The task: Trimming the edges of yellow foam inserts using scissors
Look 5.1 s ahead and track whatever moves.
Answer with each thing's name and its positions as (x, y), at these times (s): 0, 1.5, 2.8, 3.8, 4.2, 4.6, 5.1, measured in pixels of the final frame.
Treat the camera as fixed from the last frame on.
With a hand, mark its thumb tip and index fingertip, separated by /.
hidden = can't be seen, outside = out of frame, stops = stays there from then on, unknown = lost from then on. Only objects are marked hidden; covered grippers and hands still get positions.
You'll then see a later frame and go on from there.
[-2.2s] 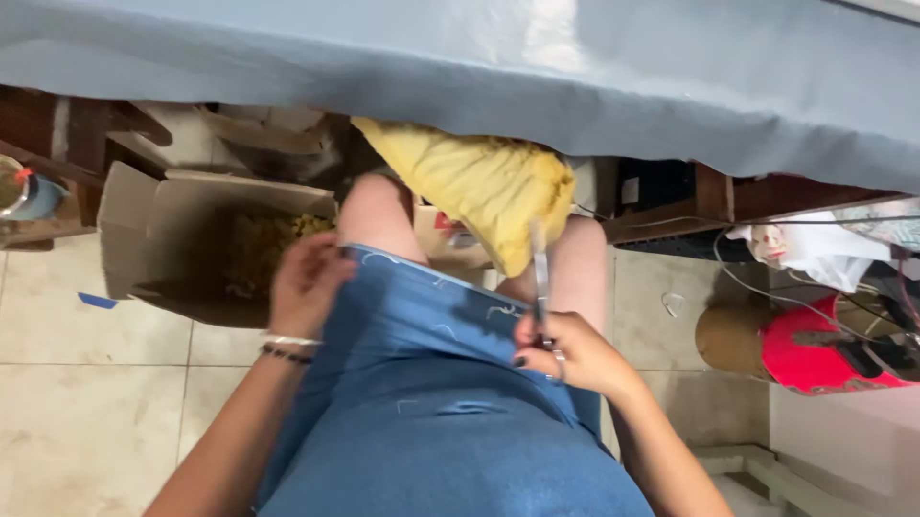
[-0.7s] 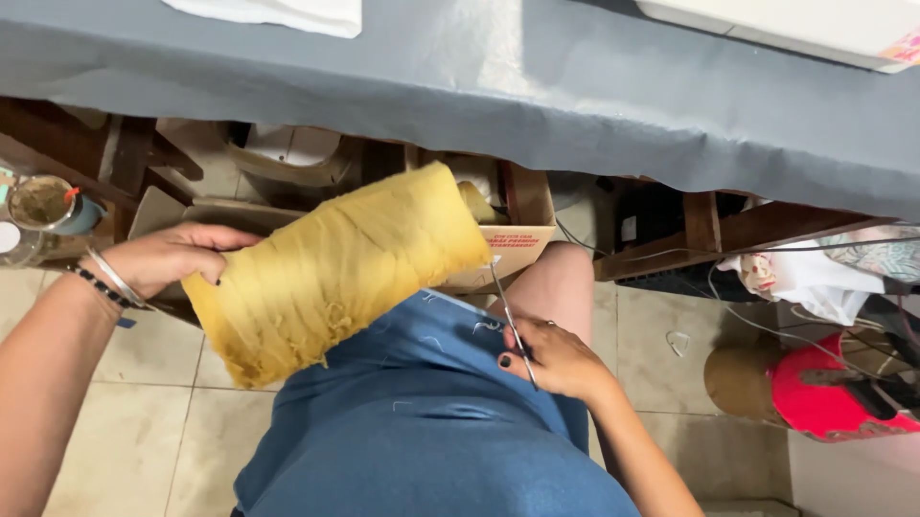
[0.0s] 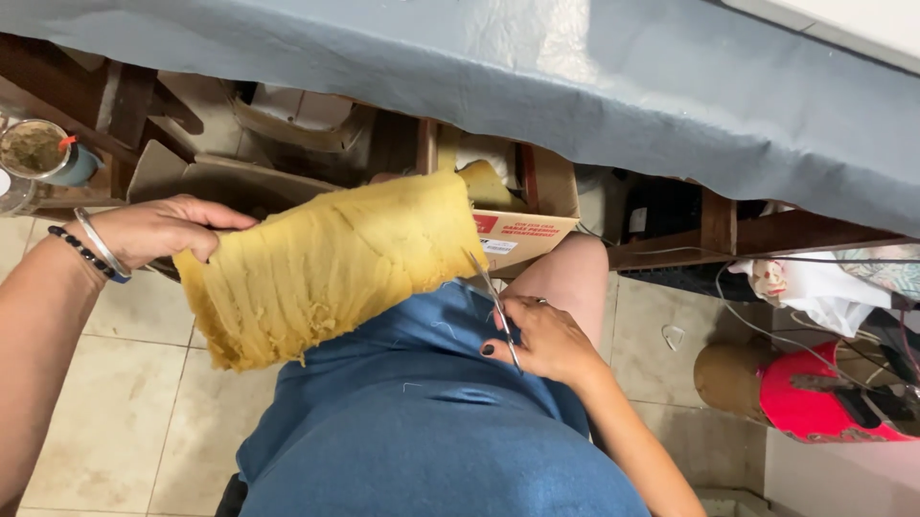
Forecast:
metal scissors: (499, 309) (464, 304) (452, 300) (463, 311) (475, 310) (473, 298) (477, 301)
large yellow foam sheet: (331, 267) (320, 276) (333, 301) (323, 316) (343, 319) (366, 323) (361, 321)
left hand: (211, 256)/(259, 230) (366, 249)/(372, 200) (383, 262)/(389, 228) (391, 275)/(394, 212) (431, 296)/(447, 263) (467, 274)/(450, 268) (475, 267)/(449, 270)
right hand: (483, 347)/(503, 325) (459, 350)/(482, 323) (433, 332)/(463, 312) (444, 310)/(468, 308) (451, 316)/(481, 310) (467, 331)/(491, 311) (458, 314)/(488, 297)

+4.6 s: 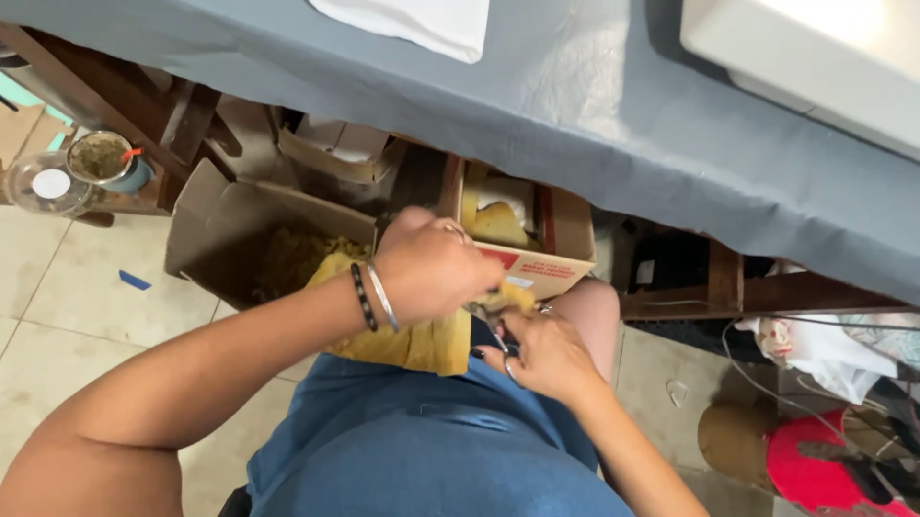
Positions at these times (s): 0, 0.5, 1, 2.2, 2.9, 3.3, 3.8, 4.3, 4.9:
metal scissors: (492, 325) (495, 327) (492, 320) hidden (494, 320) (501, 322) (505, 310) (525, 321) (523, 298)
large yellow foam sheet: (400, 333) (394, 332) (411, 316) (292, 321) (353, 301) (372, 310) (378, 312) (407, 328) (382, 311)
yellow foam strip: hidden hidden hidden hidden hidden hidden hidden (528, 295) (504, 209)
left hand: (491, 298)/(475, 292) (499, 293)/(475, 293) (458, 283)/(461, 242) (359, 257)/(347, 266) (451, 281)/(458, 263) (472, 287)/(473, 274) (492, 301)/(487, 242) (519, 295)/(529, 285) (487, 225)/(487, 200)
right hand: (485, 355)/(508, 339) (477, 338)/(506, 325) (476, 338)/(489, 332) (507, 336)/(491, 317) (472, 356)/(502, 335) (489, 356)/(514, 348) (493, 343)/(521, 338) (515, 344)/(546, 339) (470, 333)/(494, 313)

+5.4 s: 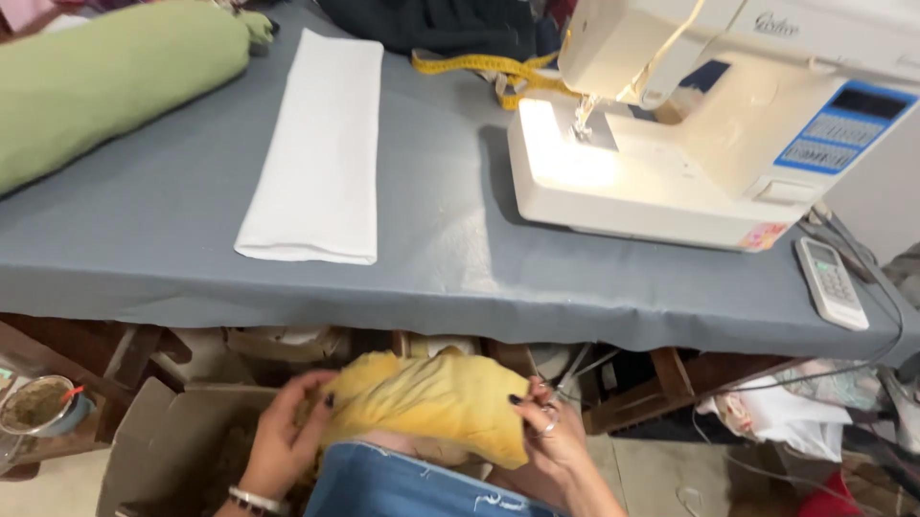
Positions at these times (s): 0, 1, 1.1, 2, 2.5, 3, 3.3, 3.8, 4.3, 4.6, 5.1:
metal scissors: (553, 388) (615, 432) (573, 434) (267, 478) (260, 498) (254, 511) (257, 511) (255, 514) outside outside (258, 516)
large yellow foam sheet: (424, 405) (471, 385) stops
yellow foam strip: (416, 373) (354, 413) (321, 418) (166, 513) outside outside outside outside outside (194, 512) (196, 514)
left hand: (326, 404)/(333, 377) (334, 446)/(333, 410) (305, 461)/(301, 413) outside/(146, 505) outside/(169, 511) outside/(171, 508) outside/(166, 512) outside/(171, 510) outside/(173, 510) outside/(181, 507) outside/(182, 511)
right hand: (518, 409)/(537, 389) (594, 462)/(602, 467) (564, 480)/(562, 468) (280, 515)/outside outside outside outside outside outside outside outside

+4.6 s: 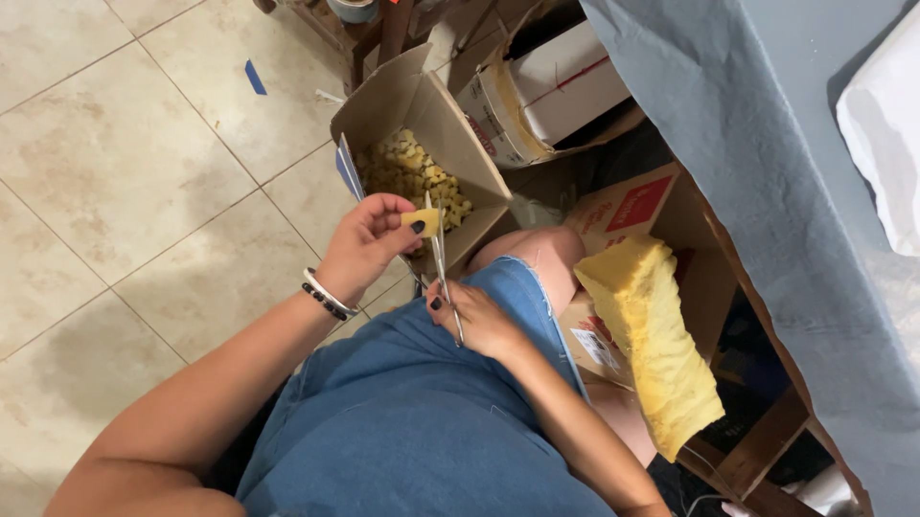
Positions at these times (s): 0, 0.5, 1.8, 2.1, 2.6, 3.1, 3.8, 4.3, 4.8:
metal scissors: (440, 266) (437, 260) (653, 450) outside (717, 500) (691, 469) (680, 461) (629, 460) (609, 410)
large yellow foam sheet: (651, 343) (651, 343) (651, 343) (651, 343) (647, 338) (664, 410) (721, 406) (697, 392) (692, 382)
left hand: (420, 228)/(413, 206) (410, 227)/(408, 207) (547, 302)/(544, 307) (649, 397)/(605, 375) (639, 354)/(618, 323) (680, 389)/(681, 366) (624, 364)/(603, 357) (619, 388)/(609, 383) (603, 375)/(596, 363)
right hand: (428, 297)/(430, 304) (427, 293)/(436, 313) (638, 496)/(606, 458) outside/(684, 491) (701, 495)/(677, 458) (654, 445)/(647, 438) (645, 451)/(629, 447) (625, 497)/(595, 509) (599, 424)/(577, 444)

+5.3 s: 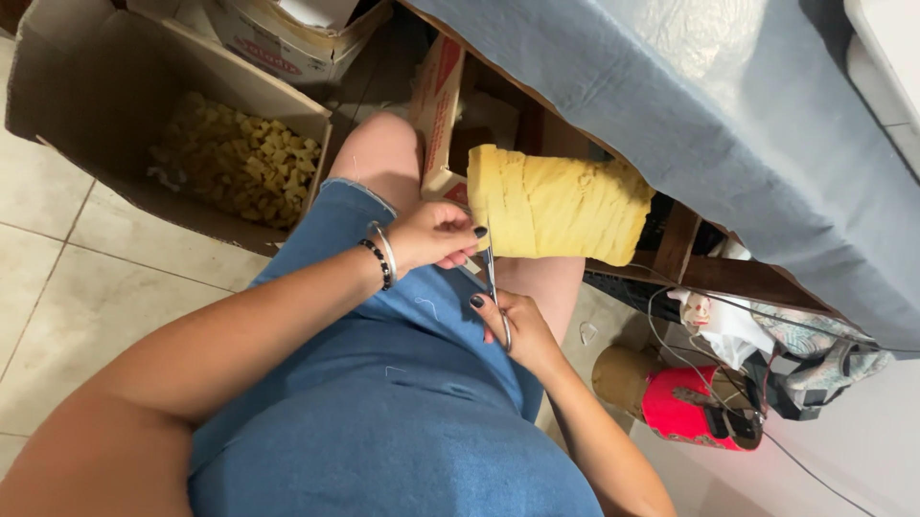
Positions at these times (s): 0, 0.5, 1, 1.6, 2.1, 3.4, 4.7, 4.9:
metal scissors: (492, 276) (486, 269) (480, 251) (476, 264) (474, 239) (376, 253) (315, 218) (315, 223)
yellow foam strip: hidden hidden hidden hidden hidden (309, 121) (262, 170) (244, 184)
left hand: (478, 238)/(476, 235) (476, 200)/(468, 199) (466, 201)/(467, 208) (469, 194)/(459, 193) (455, 193)/(452, 196) (318, 156)/(286, 123) (265, 198)/(243, 169) (239, 185)/(184, 99)
right hand: (474, 296)/(485, 334) (475, 294)/(472, 326) (469, 267)/(470, 303) (462, 266)/(466, 306) (459, 245)/(460, 289) (360, 291)/(364, 274) (307, 266)/(322, 277) (307, 275)/(322, 289)

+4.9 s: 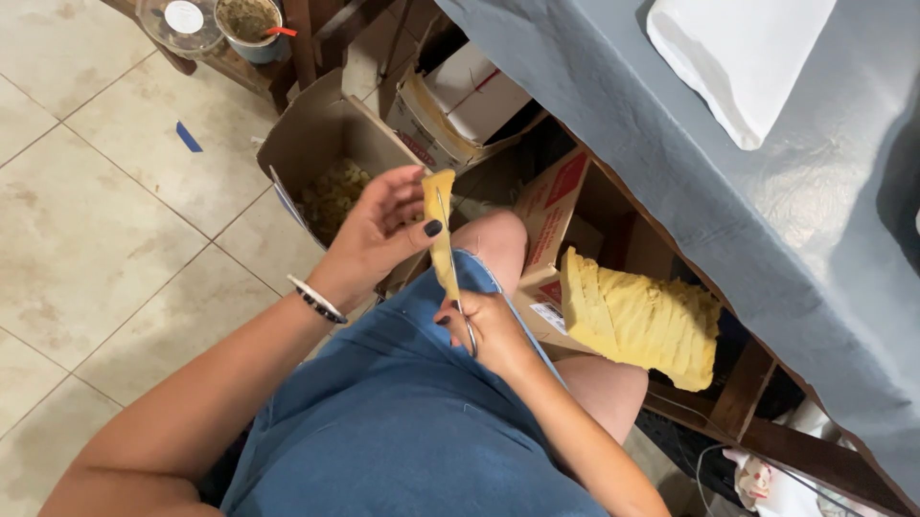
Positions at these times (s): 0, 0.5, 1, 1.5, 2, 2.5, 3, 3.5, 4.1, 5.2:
metal scissors: (454, 273) (462, 257) (460, 268) (412, 243) (396, 256) (401, 256) (396, 253) (394, 258) (395, 267) (385, 264)
yellow foam strip: (440, 230) (453, 225) (396, 189) (376, 207) (364, 218) (337, 204) (350, 216) (353, 220) (359, 212) (366, 226)
left hand: (445, 229)/(422, 168) (450, 229)/(474, 220) (404, 217)/(395, 176) (370, 222)/(376, 194) (373, 234)/(373, 202) (343, 216)/(340, 186) (355, 223)/(354, 200) (368, 229)/(361, 207) (359, 222)/(350, 199) (365, 226)/(348, 208)
right hand: (436, 310)/(441, 326) (452, 281)/(441, 318) (449, 299)/(449, 307) (403, 275)/(419, 299) (391, 284)/(397, 305) (396, 279)/(406, 313) (390, 283)/(410, 312) (386, 283)/(403, 315) (386, 295)/(400, 317) (381, 287)/(409, 321)

